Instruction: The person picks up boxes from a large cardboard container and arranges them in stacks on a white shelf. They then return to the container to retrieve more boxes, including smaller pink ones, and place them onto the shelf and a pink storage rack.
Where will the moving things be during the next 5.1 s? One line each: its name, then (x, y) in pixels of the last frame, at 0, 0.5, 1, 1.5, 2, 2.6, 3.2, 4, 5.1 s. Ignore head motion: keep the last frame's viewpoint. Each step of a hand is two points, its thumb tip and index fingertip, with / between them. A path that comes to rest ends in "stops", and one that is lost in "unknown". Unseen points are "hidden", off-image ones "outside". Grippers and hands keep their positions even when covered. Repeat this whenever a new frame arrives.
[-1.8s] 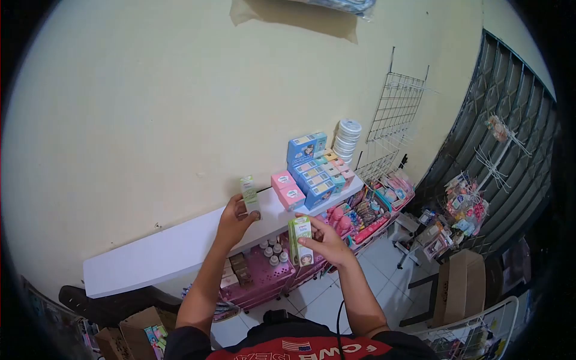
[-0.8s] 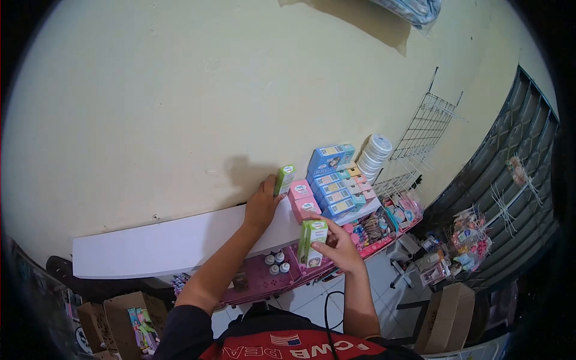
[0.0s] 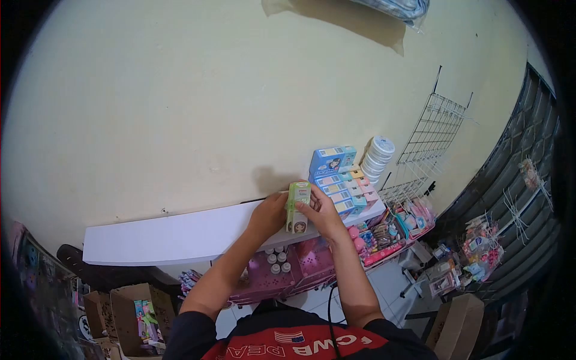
green and white carton: (285, 194) (283, 203) (288, 186) hidden hidden (285, 172) stops
green and white carton: (291, 208) (299, 209) (309, 198) (281, 192) (280, 185) (289, 186) (287, 184) stops
green and white carton: (301, 208) (309, 209) (323, 200) (291, 191) (289, 188) (305, 185) (296, 195) (291, 197) (288, 199)
left hand: (282, 212)/(287, 196) (284, 229)/(288, 210) (286, 192)/(285, 179) (277, 174)/(284, 168) (280, 202)/(275, 183) (283, 203)/(275, 189) (285, 203)/(275, 187) (275, 207)/(272, 190) (285, 232)/(274, 219)
right hand: (296, 204)/(299, 184) (306, 207)/(308, 185) (320, 198)/(325, 172) (288, 196)/(291, 170) (285, 190)/(292, 166) (300, 183)/(307, 161) (299, 197)/(300, 175) (296, 202)/(293, 182) (305, 244)/(305, 232)

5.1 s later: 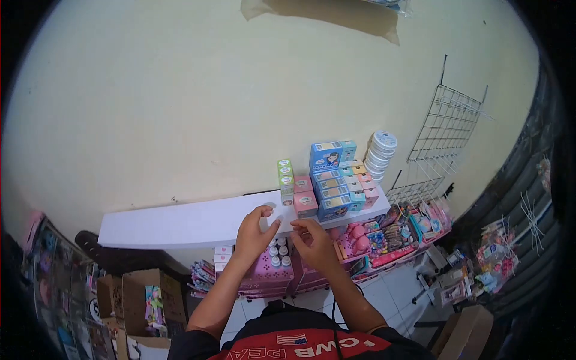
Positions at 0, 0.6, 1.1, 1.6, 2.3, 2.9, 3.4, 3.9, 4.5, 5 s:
pale green and white carton: hidden hidden hidden hidden hidden hidden hidden (129, 326) (138, 323) (143, 321)
left hand: (278, 223)/(269, 210) (268, 275)/(257, 266) (241, 293)/(231, 284) (237, 285)/(227, 275) (225, 314)/(217, 308) (200, 347)/(191, 342) outside (136, 344)/(134, 341) (128, 326)/(128, 325) (130, 319)/(131, 319)
right hand: (294, 235)/(294, 223) (285, 230)/(285, 214) (279, 204)/(284, 188) (277, 207)/(284, 192) (272, 284)/(268, 275) (224, 317)/(219, 313) (167, 335)/(164, 331) (147, 325)/(147, 323) (148, 324)/(146, 320) (152, 325)/(147, 318)

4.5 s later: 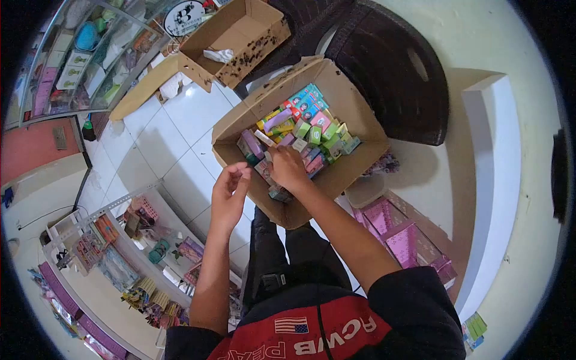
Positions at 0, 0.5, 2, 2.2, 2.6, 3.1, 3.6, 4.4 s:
pale green and white carton: (270, 176) (268, 151) (332, 296) (339, 307) outside outside outside (467, 334)
left hand: (247, 174)/(246, 165) (256, 142)/(256, 137) (292, 276)/(308, 257) (299, 287)/(316, 268) (362, 354)/(388, 338) outside outside (459, 333)/(467, 328)
right hand: (271, 162)/(273, 152) (269, 159)/(272, 140) (329, 297)/(357, 273) (330, 312)/(355, 292) outside/(412, 354) outside outside (420, 351)/(425, 349)

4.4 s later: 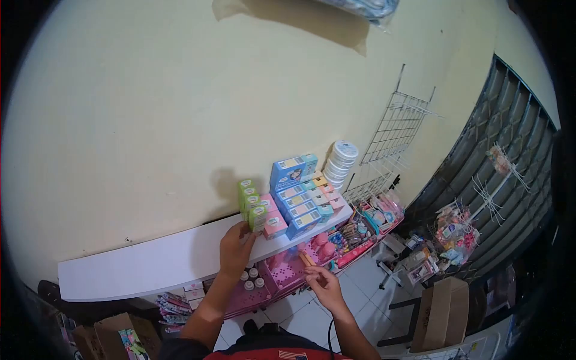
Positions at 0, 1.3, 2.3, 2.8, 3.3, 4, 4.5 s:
left hand: (256, 235)/(247, 224) (260, 290)/(243, 277) outside outside outside (121, 359)/(122, 358) (124, 359)/(125, 358)
right hand: (306, 279)/(307, 269) (296, 279)/(289, 273) outside outside/(127, 357) (111, 336)/(111, 335) (125, 338)/(124, 335) (136, 344)/(136, 336)

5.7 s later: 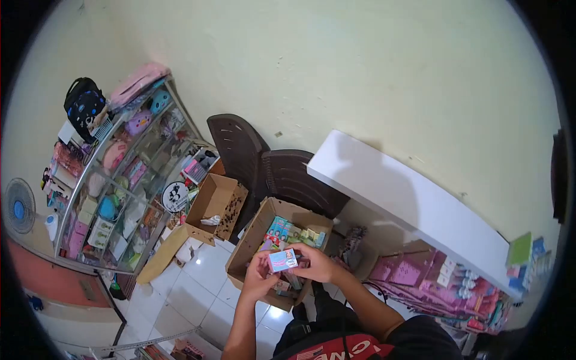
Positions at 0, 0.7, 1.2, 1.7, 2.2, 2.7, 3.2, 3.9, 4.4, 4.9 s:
small pink and blue box: (283, 260) (387, 327) (475, 316) (503, 290) (505, 280) (508, 282) (517, 269) (521, 259) (524, 246) (518, 260)
left hand: (280, 274)/(273, 254) (393, 337)/(412, 305) (475, 331)/(487, 309) (499, 302)/(509, 284) (502, 292)/(509, 280) (506, 295)/(514, 283) (514, 283)/(518, 274) (516, 288)/(519, 282) (511, 295)/(512, 288) (471, 316)/(474, 306)
right hand: (290, 272)/(284, 251) (401, 348)/(411, 327) (475, 338)/(483, 324) (505, 307)/(510, 301) (509, 295)/(514, 291) (510, 298)/(514, 293) (517, 290)/(522, 286) (518, 283)/(520, 278) (522, 268)/(525, 263) (499, 310)/(506, 302)

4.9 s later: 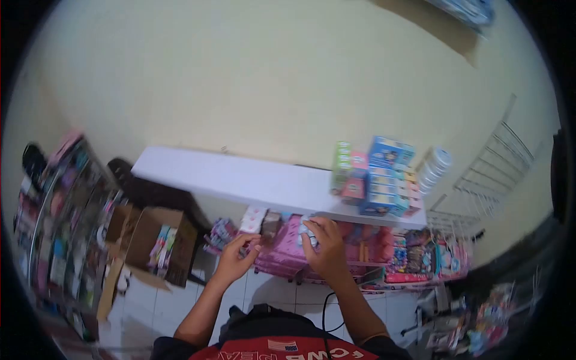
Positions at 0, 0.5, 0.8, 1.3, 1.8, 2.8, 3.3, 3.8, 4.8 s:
left hand: (259, 248)/(258, 237) (178, 291)/(175, 281) (143, 283)/(141, 275) (131, 271)/(130, 267) (134, 246)/(135, 244) (154, 261)/(156, 258) (154, 256)/(153, 255) (157, 248)/(155, 247) (160, 255)/(156, 249)
right hand: (307, 237)/(307, 224) (213, 279)/(210, 273) (169, 271)/(167, 265) (153, 260)/(154, 257) (141, 239)/(142, 238) (161, 256)/(165, 251) stops

